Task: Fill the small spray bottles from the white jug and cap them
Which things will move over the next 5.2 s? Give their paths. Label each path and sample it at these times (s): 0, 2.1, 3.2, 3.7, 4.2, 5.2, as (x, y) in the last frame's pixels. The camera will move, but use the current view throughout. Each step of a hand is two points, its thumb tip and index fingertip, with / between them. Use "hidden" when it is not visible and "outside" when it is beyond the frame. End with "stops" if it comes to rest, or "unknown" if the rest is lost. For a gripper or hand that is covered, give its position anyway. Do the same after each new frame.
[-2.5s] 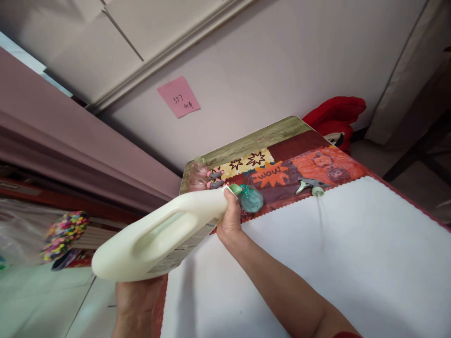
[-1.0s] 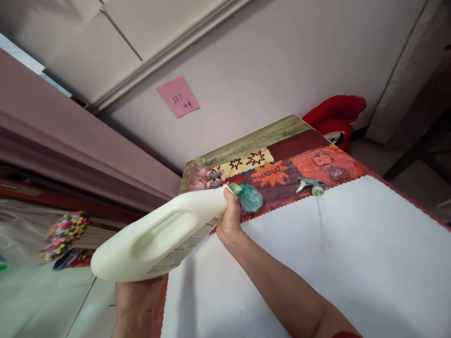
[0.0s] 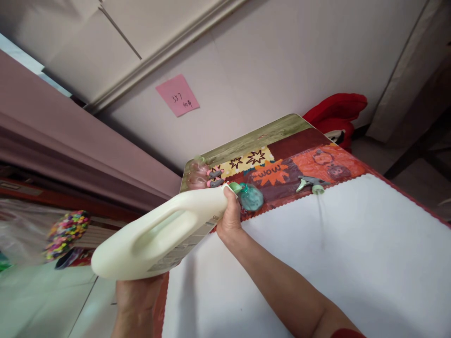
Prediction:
white jug with green spout: (163, 235) (163, 234) (163, 234) (174, 231) (193, 259) (175, 283)
left hand: (134, 241)/(147, 227) (135, 241)/(143, 228) (133, 240)/(140, 226) (144, 241)/(161, 225) (163, 275)/(180, 253) outside/(179, 318)
right hand: (226, 187)/(221, 187) (226, 187)/(221, 186) (226, 187)/(222, 184) (219, 187)/(221, 183) (182, 219)/(196, 203) (91, 332)/(123, 277)

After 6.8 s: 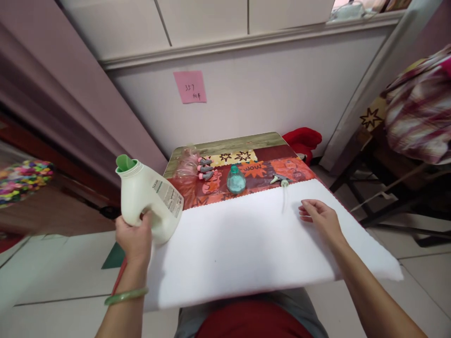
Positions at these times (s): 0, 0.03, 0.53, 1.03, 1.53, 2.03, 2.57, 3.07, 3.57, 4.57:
teal spray bottle: (236, 181) (236, 181) (236, 181) (239, 185) (233, 203) (233, 203) (233, 204) (229, 204) (227, 203) (227, 206)
grey and green spray head with tube: (280, 179) (280, 179) (280, 179) (280, 181) (281, 180) (282, 159) (255, 145) (243, 172) (244, 166) (242, 172)
right hand: (302, 200)/(302, 205) (301, 198)/(301, 204) (283, 179)/(288, 191) (282, 184)/(289, 194) (278, 182)/(287, 190) (276, 157)/(276, 164) (241, 156)/(242, 153) (227, 182)/(232, 181) (231, 172)/(233, 173) (232, 179)/(232, 183)

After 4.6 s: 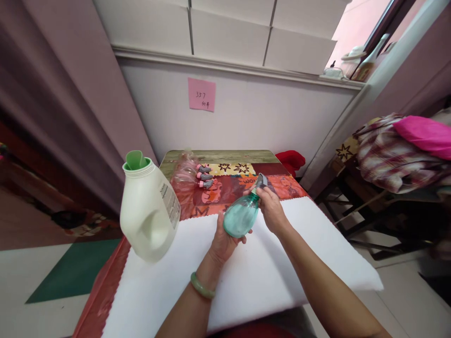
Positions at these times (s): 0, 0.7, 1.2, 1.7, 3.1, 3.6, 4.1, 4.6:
grey and green spray head with tube: (260, 183) (262, 183) (262, 184) (260, 184) (269, 187) (265, 189) (264, 182) (262, 184)
left hand: (221, 209)/(243, 208) (224, 212)/(247, 212) (225, 210)/(251, 216) (225, 210)/(252, 222) (258, 236)/(234, 209) (225, 209)/(250, 217) (231, 216)/(243, 206) (242, 228)/(236, 208)

